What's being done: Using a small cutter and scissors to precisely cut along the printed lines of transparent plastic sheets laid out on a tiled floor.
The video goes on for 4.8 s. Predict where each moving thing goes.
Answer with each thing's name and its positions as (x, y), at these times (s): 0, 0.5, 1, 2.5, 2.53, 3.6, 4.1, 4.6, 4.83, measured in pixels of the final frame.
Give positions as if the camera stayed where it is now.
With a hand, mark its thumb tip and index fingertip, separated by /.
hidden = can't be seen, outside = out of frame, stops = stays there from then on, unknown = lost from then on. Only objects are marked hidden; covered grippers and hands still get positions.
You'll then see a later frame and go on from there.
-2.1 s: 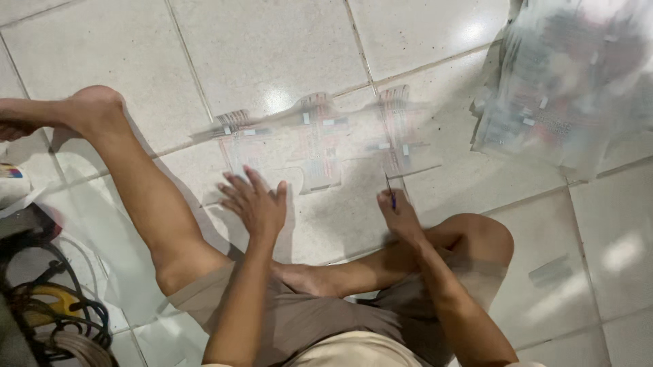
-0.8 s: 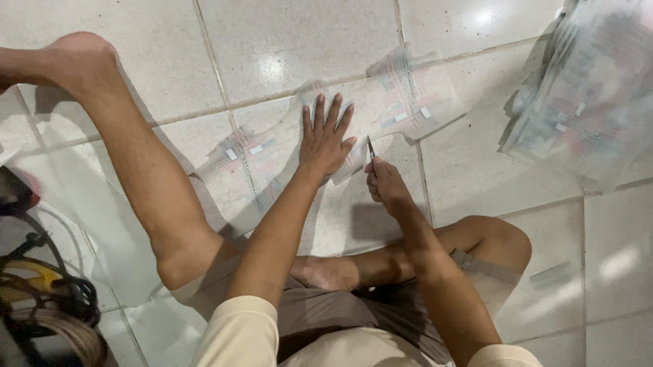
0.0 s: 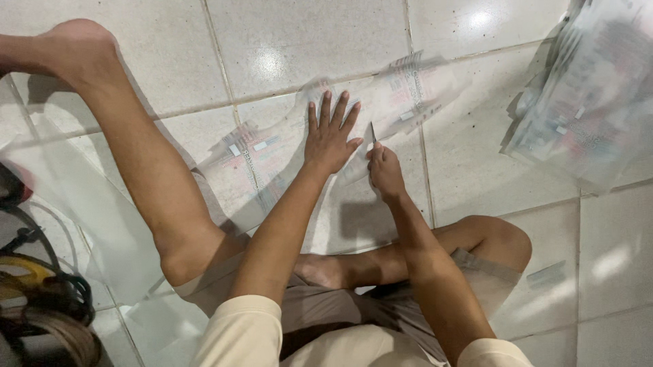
blue thread snips: (374, 142) (374, 129) (381, 111) (309, 181) (310, 181) (306, 149) (306, 136) (275, 112) (316, 131)
translucent printed plastic sheet: (321, 141) (321, 141) (321, 141) (321, 141) (321, 141) (321, 141) (321, 141) (321, 141) (255, 178)
left hand: (362, 138)/(358, 104) (361, 139)/(358, 103) (361, 137)/(359, 104) (292, 178)/(278, 144) (292, 178)/(278, 144) (293, 178)/(291, 148) (293, 178)/(291, 147) (291, 178)/(289, 148) (255, 144)/(223, 123)
right hand: (379, 144)/(365, 159) (379, 130)/(367, 141) (386, 110)/(376, 129) (314, 183)/(307, 199) (314, 182)/(307, 198) (312, 148)/(307, 166) (308, 134)/(317, 150) (284, 113)/(286, 132) (315, 145)/(320, 158)

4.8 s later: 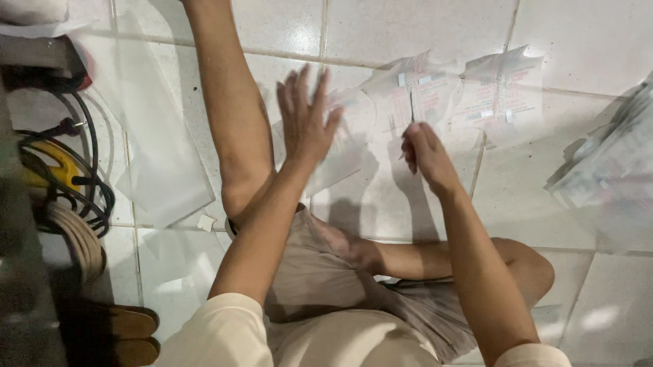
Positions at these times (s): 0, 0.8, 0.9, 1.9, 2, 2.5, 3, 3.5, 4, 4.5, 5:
blue thread snips: (412, 112) (476, 149) (487, 136) (460, 138) (458, 139) (457, 143) (457, 148) (453, 151) (452, 151) (528, 179) (547, 161)
translucent printed plastic sheet: (332, 141) (410, 120) (426, 107) (423, 109) (419, 109) (415, 110) (414, 115) (409, 118) (408, 118) (479, 138) (516, 115)
left hand: (342, 108)/(326, 76) (391, 90)/(387, 81) (410, 70)/(406, 65) (401, 73)/(396, 79) (399, 76)/(393, 83) (398, 75)/(392, 83) (393, 82)/(386, 64) (379, 97)/(375, 97) (377, 95)/(373, 99) (452, 122)/(446, 122) (505, 83)/(497, 79)
right hand: (408, 126)/(402, 140) (436, 151)/(455, 157) (450, 136)/(468, 144) (435, 143)/(447, 149) (436, 144)/(447, 151) (433, 150)/(443, 155) (434, 153)/(441, 157) (430, 157)/(438, 160) (429, 156)/(436, 160) (500, 172)/(508, 182) (524, 159)/(532, 169)

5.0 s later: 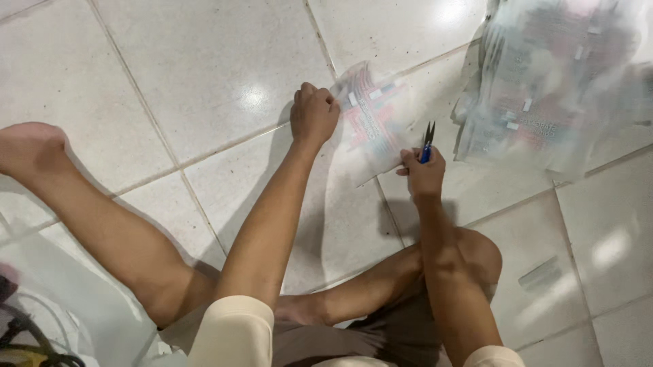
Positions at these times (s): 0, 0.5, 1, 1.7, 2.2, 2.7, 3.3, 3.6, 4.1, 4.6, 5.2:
blue thread snips: (426, 144) (426, 141) (425, 144) (420, 149) (417, 151) (407, 159) (376, 183) (401, 182) (427, 183) (441, 176) (432, 202)
translucent printed plastic sheet: (369, 120) (370, 115) (365, 126) (361, 132) (359, 138) (354, 139) (330, 168) (345, 167) (360, 164) (362, 164) (353, 207)
left hand: (335, 103)/(329, 103) (344, 95)/(341, 97) (338, 114)/(332, 114) (331, 123)/(326, 115) (327, 128)/(324, 122) (327, 122)/(322, 119) (296, 150)/(291, 154) (316, 142)/(311, 146) (328, 143)/(324, 146) (322, 150)/(322, 151) (307, 210)/(307, 201)
right hand: (406, 152)/(418, 157) (400, 149)/(412, 155) (403, 152)/(410, 154) (402, 156)/(410, 159) (401, 158)/(409, 164) (392, 163)/(404, 169) (364, 195)/(378, 198) (382, 194)/(392, 196) (402, 191)/(417, 196) (414, 185)/(425, 188) (407, 207)/(415, 210)

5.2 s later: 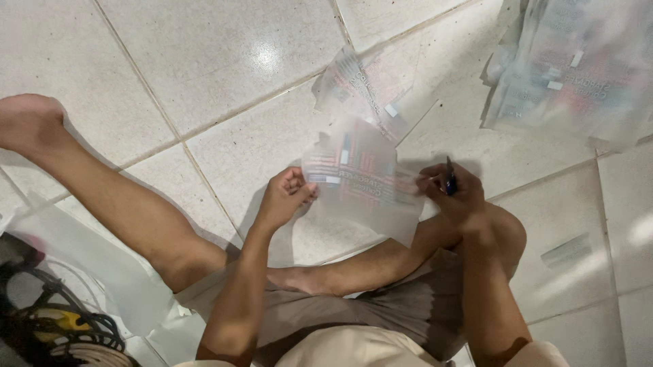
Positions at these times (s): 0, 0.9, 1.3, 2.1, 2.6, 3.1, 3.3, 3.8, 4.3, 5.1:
blue thread snips: (450, 177) (449, 153) (466, 157) (454, 136) (455, 81) (457, 86) (453, 90) (428, 110) (442, 114) (444, 116)
translucent printed plastic sheet: (362, 181) (382, 159) (367, 154) (364, 135) (370, 94) (366, 95) (366, 97) (369, 96) stops
left hand: (313, 185)/(313, 175) (344, 148)/(348, 147) (329, 143)/(333, 150) (321, 127)/(321, 131) (331, 90)/(330, 92) (324, 95)/(323, 99) (325, 94)/(324, 97) (325, 90)/(326, 92) (328, 95)/(325, 97) (330, 98)/(330, 97)
right hand: (421, 182)/(431, 185) (450, 151)/(441, 169) (424, 166)/(449, 172) (417, 143)/(441, 149) (423, 98)/(441, 98) (422, 92)/(441, 100) (413, 99)/(438, 105) (401, 130)/(425, 128) (412, 133)/(432, 128) (410, 132)/(426, 126)

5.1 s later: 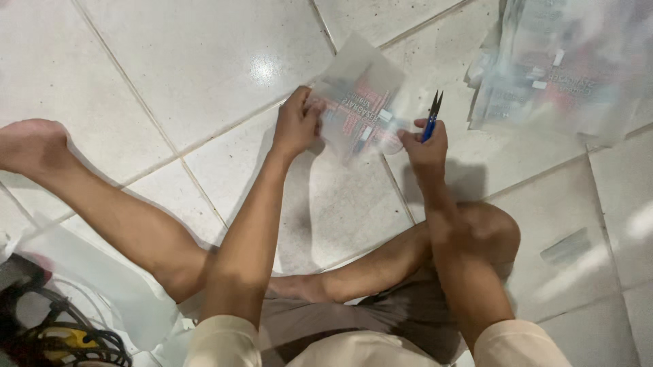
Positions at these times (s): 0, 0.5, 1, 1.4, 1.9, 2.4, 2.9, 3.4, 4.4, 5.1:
blue thread snips: (432, 117) (444, 197) outside outside outside outside (547, 109) (492, 99) (368, 263) (386, 223)
translucent printed plastic sheet: (359, 104) (361, 197) (546, 217) outside outside outside stops
long translucent printed plastic sheet: hidden hidden hidden hidden hidden hidden hidden (600, 52) (402, 99) (264, 161)
left hand: (320, 106)/(319, 105) (311, 200)/(308, 198) (446, 273)/(441, 238) (385, 270)/(371, 240) (364, 274)/(352, 251) (366, 282)/(356, 256) (384, 298)/(376, 266) (374, 238)/(364, 216) (356, 94)/(354, 93) (252, 199)/(267, 203)
right hand: (400, 135)/(415, 128) (397, 208)/(417, 203) (597, 289)/(626, 307) outside outside/(639, 298) outside/(647, 301) (534, 115)/(532, 129) (504, 113)/(509, 109) (382, 246)/(379, 250) (395, 224)/(393, 210)

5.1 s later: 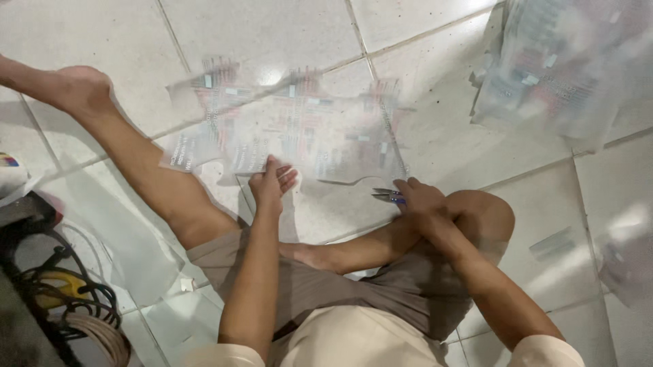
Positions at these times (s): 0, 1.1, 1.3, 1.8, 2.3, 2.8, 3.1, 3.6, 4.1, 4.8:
blue thread snips: (391, 196) (383, 207) (384, 198) (389, 188) (385, 187) (385, 178) (385, 166) (385, 165) (423, 156) (379, 174)
long translucent printed plastic sheet: (288, 124) (292, 119) (292, 117) (297, 115) (294, 114) (291, 117) (287, 118) (286, 116) (281, 77) (314, 87)
left hand: (272, 157)/(284, 165) (327, 158)/(329, 165) (327, 155)/(330, 165) (370, 131)/(363, 115) (381, 141)/(373, 107) (378, 141)/(372, 108) (378, 140)/(372, 108) (379, 142)/(373, 107) (361, 148)/(371, 108) (347, 171)/(351, 125)
right hand: (398, 197)/(398, 185) (386, 202)/(374, 203) (387, 192)/(374, 193) (390, 184)/(376, 186) (387, 187)/(375, 189) (390, 179)/(376, 184) (390, 169)/(375, 176) (390, 169)/(377, 176) (430, 157)/(418, 171) (386, 172)/(378, 187)

